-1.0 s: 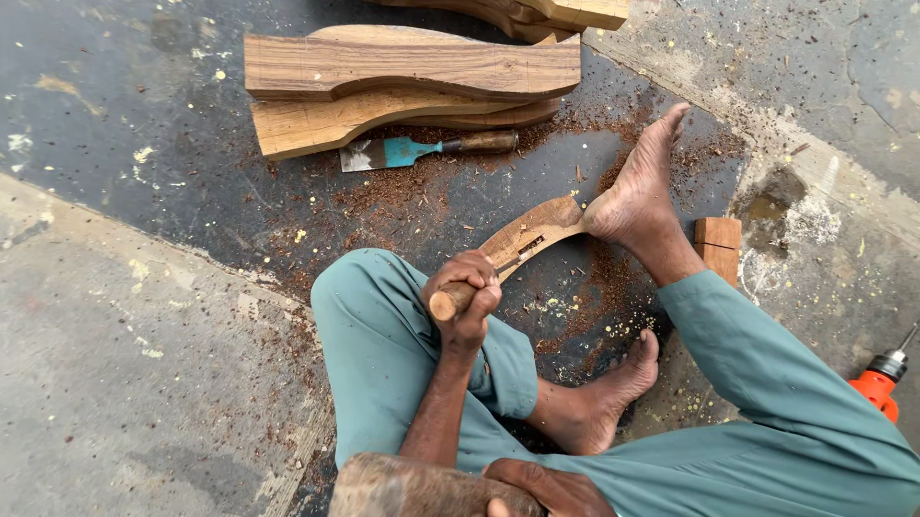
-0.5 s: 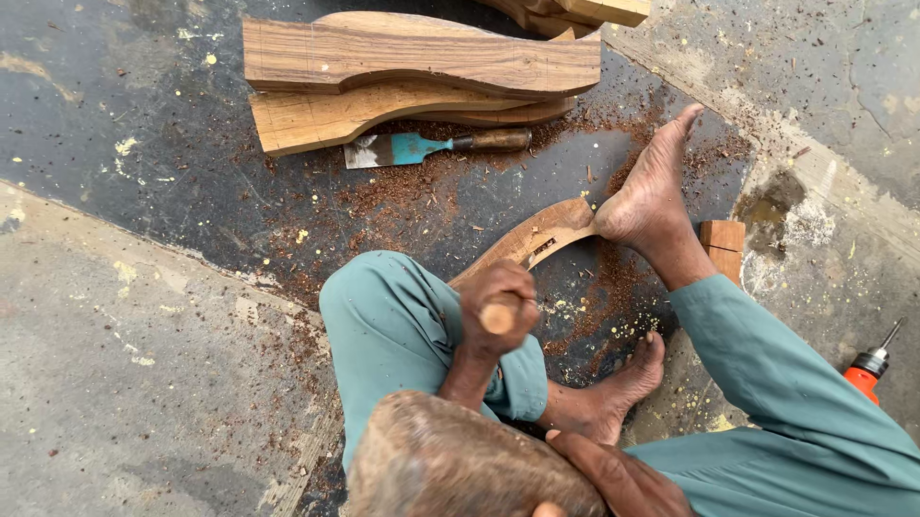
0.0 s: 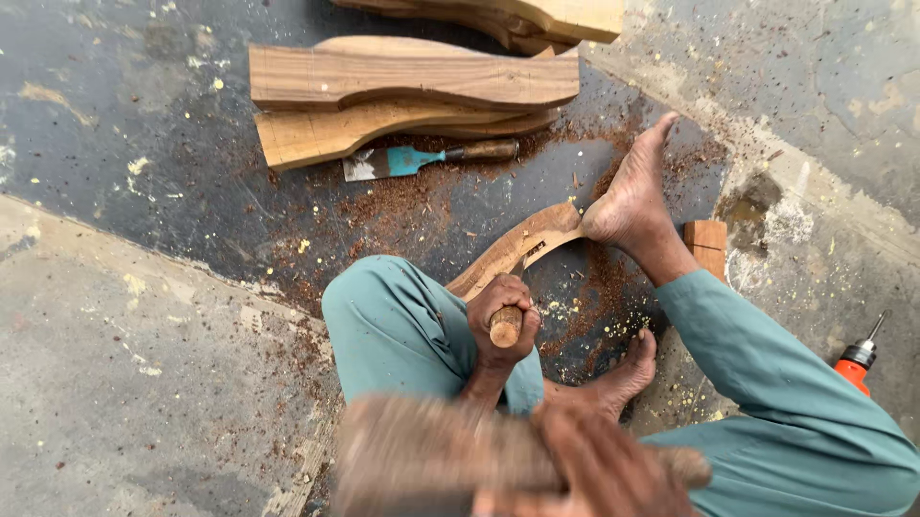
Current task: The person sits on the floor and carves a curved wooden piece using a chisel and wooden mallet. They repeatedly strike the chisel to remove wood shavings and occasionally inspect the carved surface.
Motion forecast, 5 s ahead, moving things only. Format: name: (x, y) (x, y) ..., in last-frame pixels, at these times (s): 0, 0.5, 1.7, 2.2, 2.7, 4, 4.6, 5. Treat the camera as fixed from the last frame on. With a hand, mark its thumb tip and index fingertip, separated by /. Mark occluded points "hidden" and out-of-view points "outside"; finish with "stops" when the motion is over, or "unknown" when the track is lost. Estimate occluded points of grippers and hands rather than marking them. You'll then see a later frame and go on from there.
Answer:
chisel with round wooden handle: (509, 310) (503, 308) (598, 253) (515, 305) (499, 294) (537, 293) (530, 242) (585, 223)
large wooden mallet: (496, 457) (516, 395) (458, 454) (533, 361) (549, 353) (771, 383) (693, 377) outside
left hand: (536, 299)/(523, 297) (528, 297)/(514, 296) (608, 268)/(598, 256) (546, 303)/(533, 298) (516, 295)/(498, 287) (585, 282)/(568, 278) (568, 236)/(558, 239) (611, 225)/(601, 221)
right hand: (615, 142)/(640, 107) (688, 123)/(608, 131) (608, 198)/(670, 112) (573, 199)/(682, 105) (581, 200)/(659, 125) (728, 409)/(804, 360) (671, 414)/(730, 358) (870, 340)/(909, 285)

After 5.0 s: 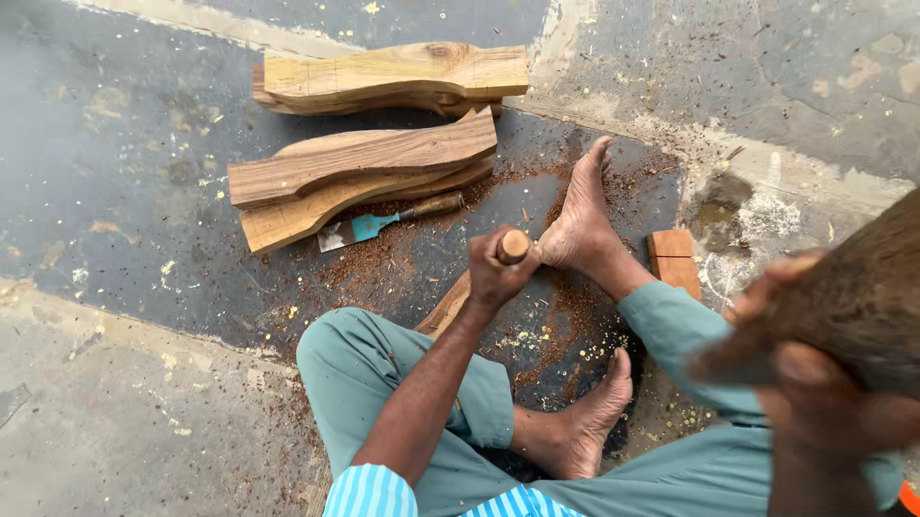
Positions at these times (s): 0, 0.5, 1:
chisel with round wooden handle: (510, 250) (573, 193) (410, 265)
large wooden mallet: (834, 309) (638, 336) (610, 361)
left hand: (534, 248)/(526, 246) (590, 201)/(584, 199) (468, 271)/(450, 262)
right hand: (694, 325)/(730, 265) (616, 353)/(678, 304) (592, 381)/(644, 330)

